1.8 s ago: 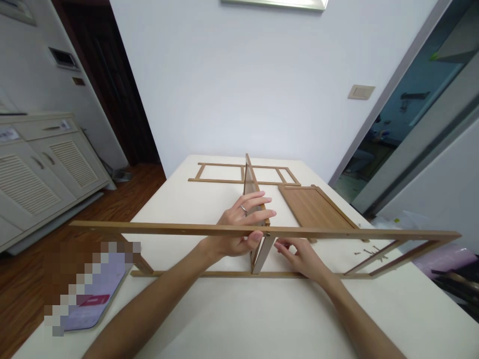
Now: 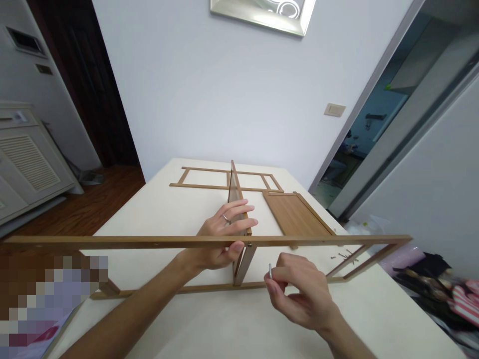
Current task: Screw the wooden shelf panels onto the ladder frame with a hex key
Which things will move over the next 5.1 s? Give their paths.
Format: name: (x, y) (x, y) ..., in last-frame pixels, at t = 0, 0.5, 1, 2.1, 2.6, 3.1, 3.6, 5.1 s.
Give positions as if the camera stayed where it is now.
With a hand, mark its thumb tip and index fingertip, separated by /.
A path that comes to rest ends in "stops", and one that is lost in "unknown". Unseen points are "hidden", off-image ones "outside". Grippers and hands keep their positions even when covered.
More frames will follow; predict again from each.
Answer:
silver hex key: (270, 271) (272, 259) hidden hidden hidden hidden hidden hidden
left hand: (242, 246)/(257, 225) (243, 246)/(258, 224) (243, 250)/(257, 223) (253, 251)/(255, 211) (251, 244)/(256, 213) (259, 247)/(255, 208) (258, 242)/(255, 205) (246, 193)/(247, 227)
right hand: (269, 274)/(270, 286) (273, 259)/(273, 272) (276, 237)/(256, 233) (250, 246)/(256, 242) (253, 244)/(255, 241) (256, 246)/(256, 243) (257, 250)/(255, 242) (263, 250)/(258, 246)

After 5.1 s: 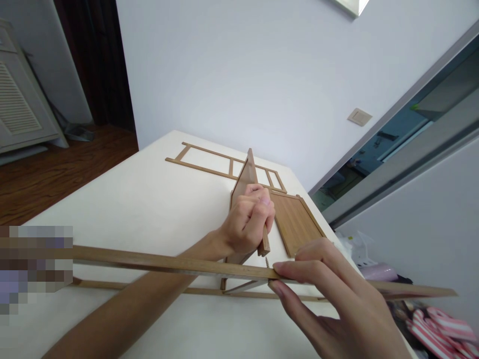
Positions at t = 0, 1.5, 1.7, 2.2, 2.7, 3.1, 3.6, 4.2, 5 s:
wooden shelf panel: (246, 185) (243, 190) (242, 192) (247, 186) (246, 186) (247, 185) (246, 187) (252, 189) (253, 201)
small metal screw: (267, 263) (270, 266) (270, 266) (272, 265) (270, 279) stops
left hand: (271, 194)/(259, 237) (283, 203)/(260, 239) (281, 202)/(261, 241) (282, 196)/(266, 243) (282, 202)/(265, 247) (282, 203)/(264, 247) (278, 205)/(266, 248) (268, 204)/(269, 251) (266, 277)/(284, 242)

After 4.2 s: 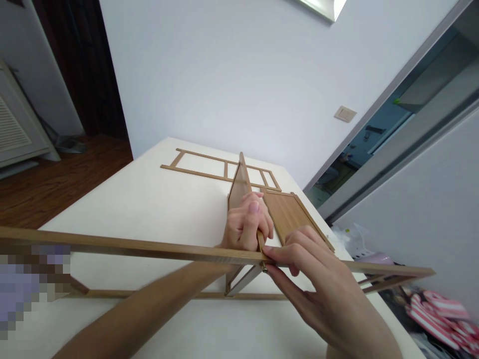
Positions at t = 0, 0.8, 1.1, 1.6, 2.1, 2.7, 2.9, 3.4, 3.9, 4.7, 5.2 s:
wooden shelf panel: (240, 189) (243, 201) (249, 200) (247, 200) (246, 200) (237, 203) (234, 203) (233, 203) stops
silver hex key: hidden hidden hidden hidden (310, 280) (275, 302) (277, 293) (281, 285) (268, 285) (265, 289) (263, 282)
left hand: (254, 202)/(260, 244) (259, 269)/(271, 234) (259, 264)/(272, 233) (258, 264)/(271, 232) (258, 263)/(273, 233) (258, 262)/(271, 237) (260, 264)/(270, 237) (261, 265)/(270, 238) (262, 268)/(268, 237) (261, 268)/(266, 237) (262, 272)/(267, 237)
right hand: (271, 262)/(266, 263) (268, 265)/(267, 267) (269, 265)/(268, 267) (272, 266)/(264, 249) (315, 283)/(307, 254) (272, 306)/(272, 315) (271, 299)/(267, 303) (279, 298)/(270, 292) (267, 288)/(259, 293) (265, 289)/(260, 299) (260, 282)/(254, 291)

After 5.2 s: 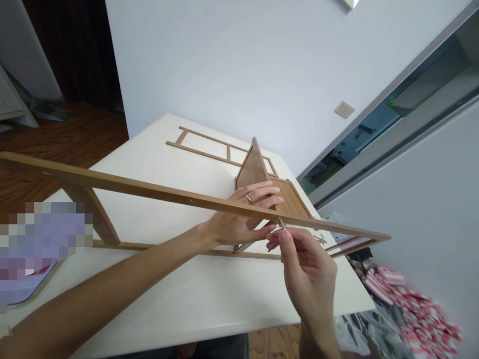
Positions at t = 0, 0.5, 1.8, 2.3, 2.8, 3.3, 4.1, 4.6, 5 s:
silver hex key: (281, 232) (283, 233) (294, 224) (299, 226) (300, 224) (291, 228) (272, 239) (267, 220) (290, 208)
right hand: (279, 232)/(272, 239) (281, 228)/(273, 252) (287, 234)/(293, 224) (286, 236)/(289, 227) (287, 233)/(283, 228) (293, 231)/(294, 223) (269, 248)/(270, 232) (265, 223)/(274, 229) (289, 206)/(291, 195)

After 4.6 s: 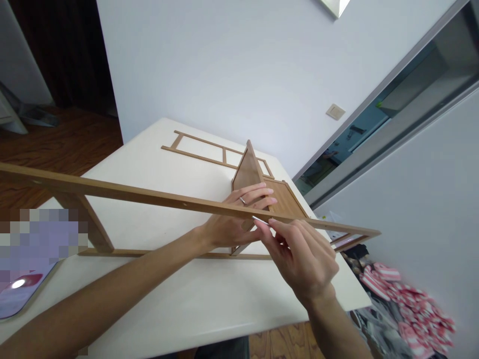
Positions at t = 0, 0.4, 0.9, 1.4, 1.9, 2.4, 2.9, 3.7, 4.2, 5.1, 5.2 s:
silver hex key: (262, 221) (283, 210) (289, 224) (283, 238) (271, 236) (265, 237) (257, 228) (284, 226) (288, 226) (273, 231) (264, 238)
right hand: (260, 224)/(268, 230) (282, 208)/(283, 197) (297, 217)/(301, 212) (285, 238)/(285, 244) (264, 246)/(262, 251) (257, 243)/(263, 242) (246, 222)/(263, 221) (292, 208)/(295, 208) (275, 230)/(298, 209) (271, 228)/(271, 257) (271, 227)/(265, 256)

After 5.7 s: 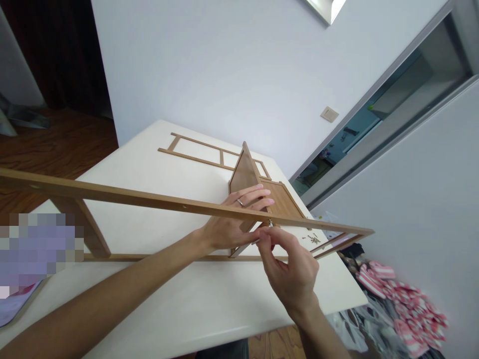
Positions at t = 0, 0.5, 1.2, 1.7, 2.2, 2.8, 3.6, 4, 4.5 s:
silver hex key: (260, 237) (265, 232) (271, 228) (277, 225) (285, 226) (284, 232) (273, 236) (263, 235) (266, 234)
right hand: (265, 234)/(262, 234) (259, 242)/(258, 236) (256, 219)/(256, 219) (284, 210)/(280, 209) (298, 214)/(294, 214) (300, 227)/(292, 247) (265, 241)/(257, 255) (250, 242)/(252, 259) (262, 242)/(260, 238)

